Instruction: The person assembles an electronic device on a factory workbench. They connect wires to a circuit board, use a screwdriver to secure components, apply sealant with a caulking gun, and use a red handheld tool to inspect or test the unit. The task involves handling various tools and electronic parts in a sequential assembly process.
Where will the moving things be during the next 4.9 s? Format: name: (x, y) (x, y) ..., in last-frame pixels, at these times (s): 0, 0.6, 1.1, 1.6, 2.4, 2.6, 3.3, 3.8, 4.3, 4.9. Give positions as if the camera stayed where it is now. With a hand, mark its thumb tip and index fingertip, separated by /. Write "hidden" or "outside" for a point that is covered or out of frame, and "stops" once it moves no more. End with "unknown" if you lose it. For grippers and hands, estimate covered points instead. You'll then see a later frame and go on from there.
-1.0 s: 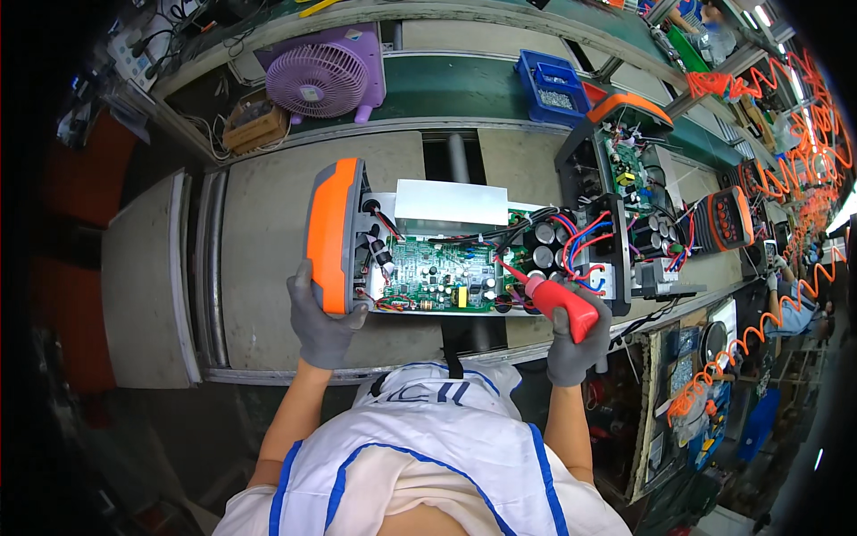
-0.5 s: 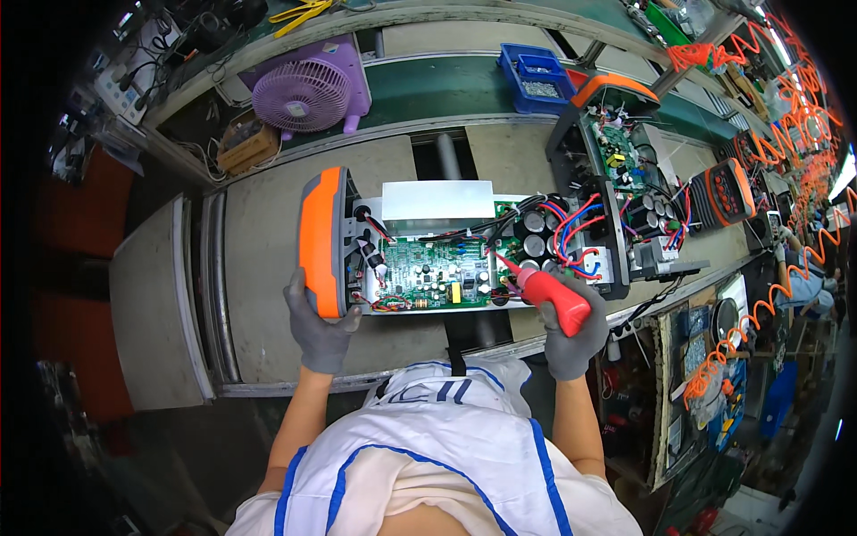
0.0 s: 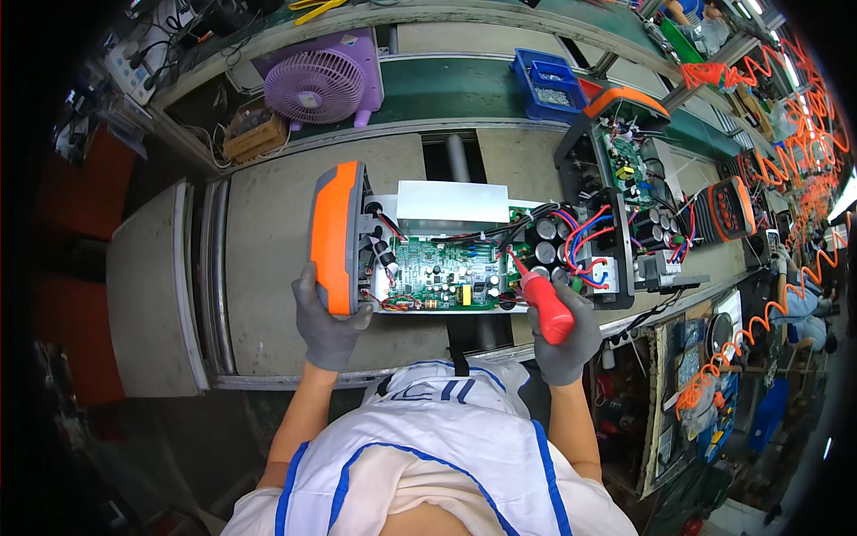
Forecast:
red squeeze bottle with nozzle: (545, 304) (534, 310) (460, 311) (441, 296) (468, 299) (469, 300) (481, 300) (492, 301) (517, 299) (601, 321)
right hand: (529, 307)/(563, 287) (517, 319)/(551, 297) (450, 328)/(471, 298) (440, 313)/(447, 285) (470, 312)/(475, 285) (471, 311)/(478, 285) (485, 314)/(493, 287) (488, 310)/(505, 285) (507, 306)/(537, 285) (631, 339)/(623, 311)

